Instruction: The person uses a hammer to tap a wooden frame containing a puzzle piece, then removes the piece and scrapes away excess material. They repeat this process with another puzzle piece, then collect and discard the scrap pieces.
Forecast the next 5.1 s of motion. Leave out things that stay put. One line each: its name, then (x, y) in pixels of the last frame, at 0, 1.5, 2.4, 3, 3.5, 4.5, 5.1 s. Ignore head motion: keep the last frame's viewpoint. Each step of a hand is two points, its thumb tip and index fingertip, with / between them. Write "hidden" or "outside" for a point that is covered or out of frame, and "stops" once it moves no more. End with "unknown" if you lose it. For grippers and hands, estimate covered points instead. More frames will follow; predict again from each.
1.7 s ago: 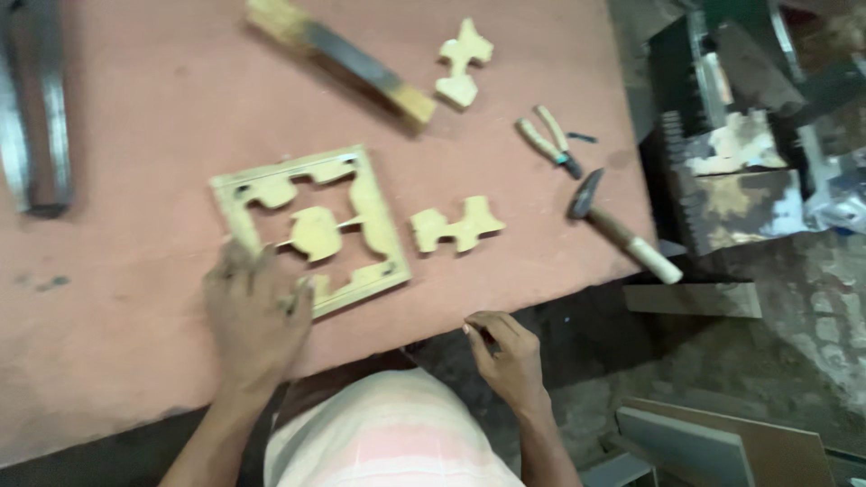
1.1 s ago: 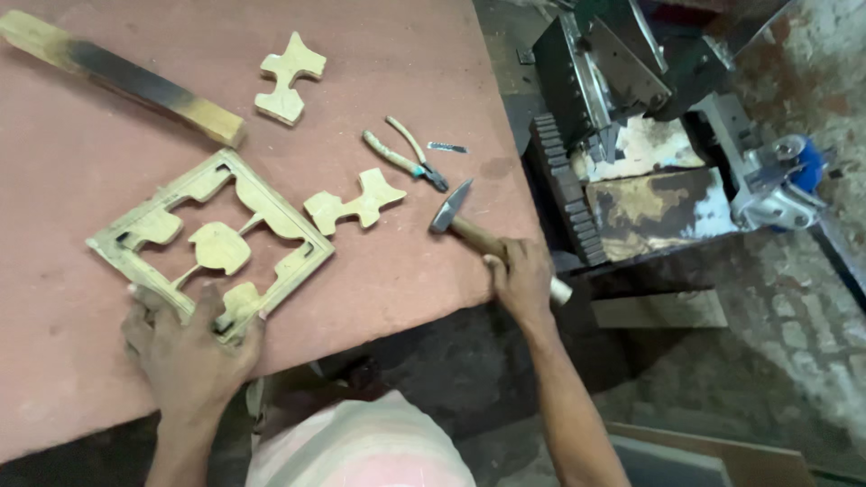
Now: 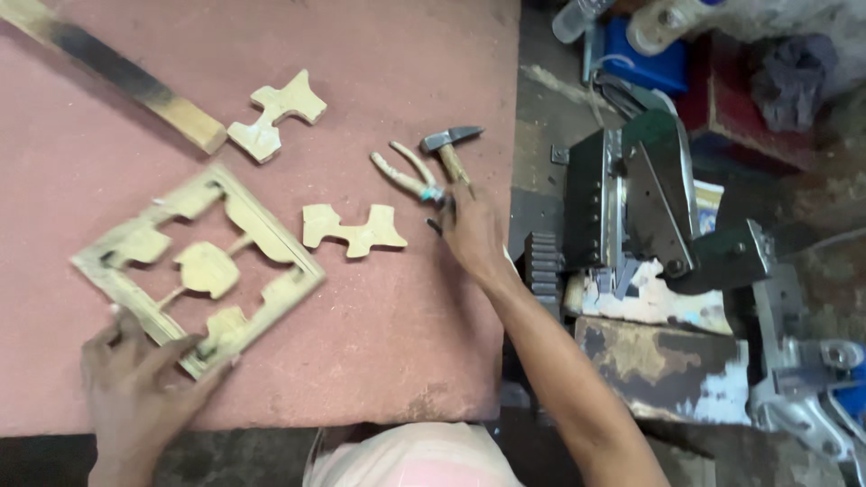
square wooden cut-out frame: (200, 271) (508, 302) stops
wooden-handled hammer: (460, 179) (528, 207) stops
wooden puzzle piece: (353, 230) (648, 370) (768, 389) stops
long dark metal strips: hidden (746, 260) (706, 263) (746, 252) (746, 238) outside outside
small dark blade: (436, 226) (490, 243) stops
left hand: (223, 361)/(195, 334) (625, 400)/(632, 358) (631, 378)/(616, 352) (627, 372)/(611, 350) (644, 273)/(631, 259) (609, 256)/(603, 244) (616, 257)/(592, 253)
right hand: (445, 200)/(446, 183) (683, 404)/(702, 373) (679, 261)/(680, 257) (670, 268)/(671, 264) (653, 241)/(655, 242) (700, 279)/(717, 261) (657, 254)/(656, 247)

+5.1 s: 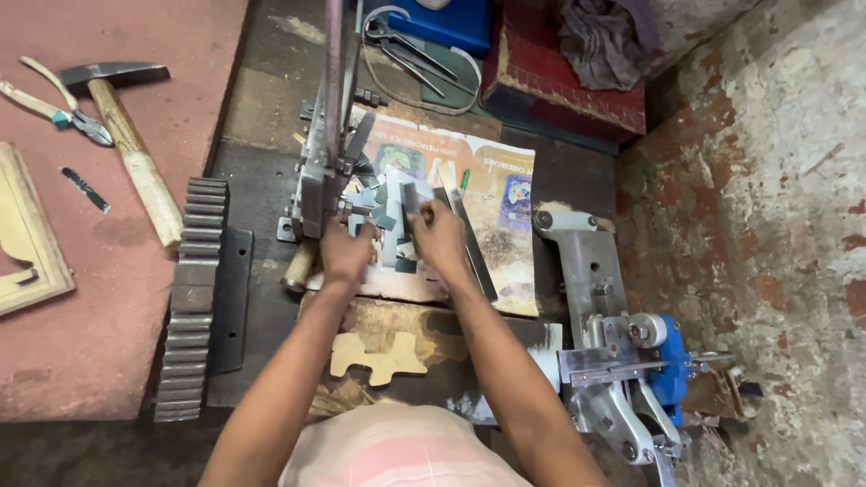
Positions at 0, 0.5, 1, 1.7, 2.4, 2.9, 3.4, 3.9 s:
long dark metal strips: (470, 246) (470, 246) (470, 246) (466, 215) (474, 213) (473, 285) (456, 364) outside
short silver metal strip: hidden (351, 237) (407, 225) (376, 271) (374, 259) (400, 277) (401, 317) (399, 309)
left hand: (371, 223)/(355, 221) (368, 236)/(355, 228) (422, 240)/(407, 226) (377, 243)/(388, 239) (399, 251)/(398, 244) (425, 280)/(424, 280) (425, 318)/(425, 314) (416, 325)/(416, 321)
right hand: (410, 216)/(420, 209) (413, 210)/(420, 201) (459, 228)/(461, 226) (460, 241)/(482, 229) (443, 260)/(448, 261) (463, 305)/(461, 285) (442, 348)/(448, 326) (517, 339)/(521, 313)

